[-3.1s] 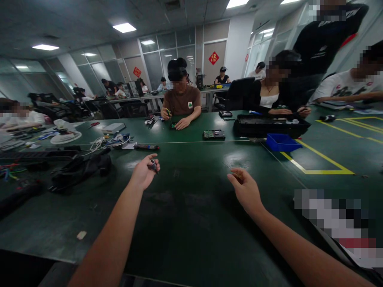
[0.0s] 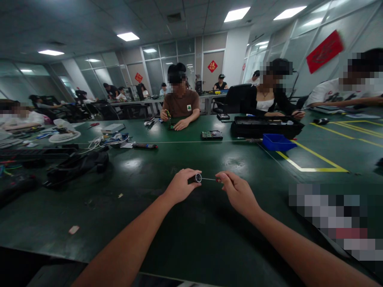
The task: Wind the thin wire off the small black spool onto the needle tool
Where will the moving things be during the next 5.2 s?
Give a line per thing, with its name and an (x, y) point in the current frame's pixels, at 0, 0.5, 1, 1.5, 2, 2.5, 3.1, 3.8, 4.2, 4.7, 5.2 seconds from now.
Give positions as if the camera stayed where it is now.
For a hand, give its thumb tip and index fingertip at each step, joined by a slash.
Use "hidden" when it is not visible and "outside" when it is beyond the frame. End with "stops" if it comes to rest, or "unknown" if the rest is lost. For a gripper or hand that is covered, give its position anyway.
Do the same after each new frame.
right hand: (221, 175)/(215, 177) (220, 175)/(219, 174) (228, 169)/(225, 172) (223, 171)/(220, 173) (222, 171)/(221, 176) (222, 174)/(218, 176) (226, 168)/(222, 173) (224, 170)/(221, 173) (220, 171)/(221, 180) (221, 172)/(217, 177) (219, 175)/(219, 173)

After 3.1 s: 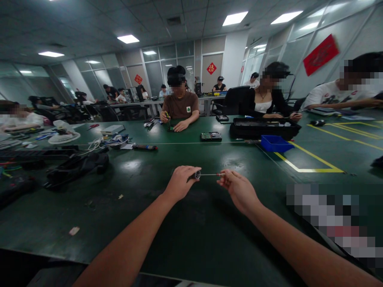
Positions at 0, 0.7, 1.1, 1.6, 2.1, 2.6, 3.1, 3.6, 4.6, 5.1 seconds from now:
right hand: (225, 168)/(221, 173) (223, 171)/(220, 174) (219, 172)/(221, 181) (220, 173)/(216, 178) (218, 175)/(218, 174) (224, 170)/(221, 173) (221, 170)/(218, 173) (218, 174)/(216, 179) (217, 174)/(217, 173) (224, 169)/(221, 173)

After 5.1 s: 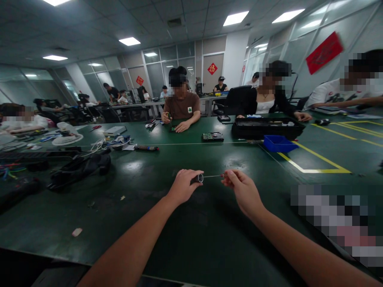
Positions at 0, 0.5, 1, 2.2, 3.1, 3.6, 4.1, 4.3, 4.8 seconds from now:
right hand: (227, 171)/(224, 174) (221, 176)/(222, 181) (225, 176)/(221, 174) (229, 170)/(226, 174) (223, 175)/(220, 178) (224, 175)/(222, 172) (228, 170)/(225, 174) (226, 170)/(222, 173) (223, 175)/(220, 173)

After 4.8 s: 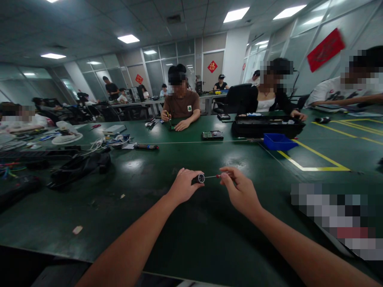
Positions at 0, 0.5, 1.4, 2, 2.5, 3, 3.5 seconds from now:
small black spool-like piece with round silver rim: (200, 179) (199, 176) (198, 179) (198, 180) (183, 166) (194, 183) (188, 177)
left hand: (203, 185)/(204, 176) (201, 179)/(202, 171) (200, 184)/(203, 175) (200, 185)/(202, 178) (188, 167)/(188, 162) (200, 185)/(202, 183) (197, 179)/(198, 177)
right hand: (223, 173)/(219, 171) (228, 166)/(223, 170) (221, 173)/(218, 173) (221, 174)/(219, 176) (224, 172)/(221, 173) stops

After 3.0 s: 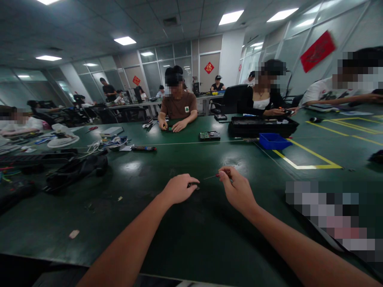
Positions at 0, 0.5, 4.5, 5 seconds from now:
small black spool-like piece with round silver rim: (191, 184) (185, 178) hidden (136, 166)
left hand: (197, 186)/(200, 184) (195, 180)/(195, 177) unknown

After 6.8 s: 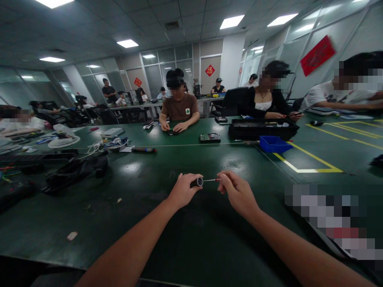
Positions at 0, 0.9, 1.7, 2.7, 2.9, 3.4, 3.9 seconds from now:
small black spool-like piece with round silver rim: (199, 182) (198, 181) (203, 191) (182, 176) (163, 176) (93, 184) (49, 199)
thin metal needle tool with red handle: (217, 180) (220, 176) (223, 174) stops
left hand: (201, 187)/(204, 178) (201, 186)/(203, 176) (208, 193)/(208, 191) (193, 177)/(193, 176) (169, 165)/(170, 167) (97, 178)/(97, 175) (53, 197)/(51, 193)
right hand: (221, 175)/(216, 178) (228, 168)/(226, 172) stops

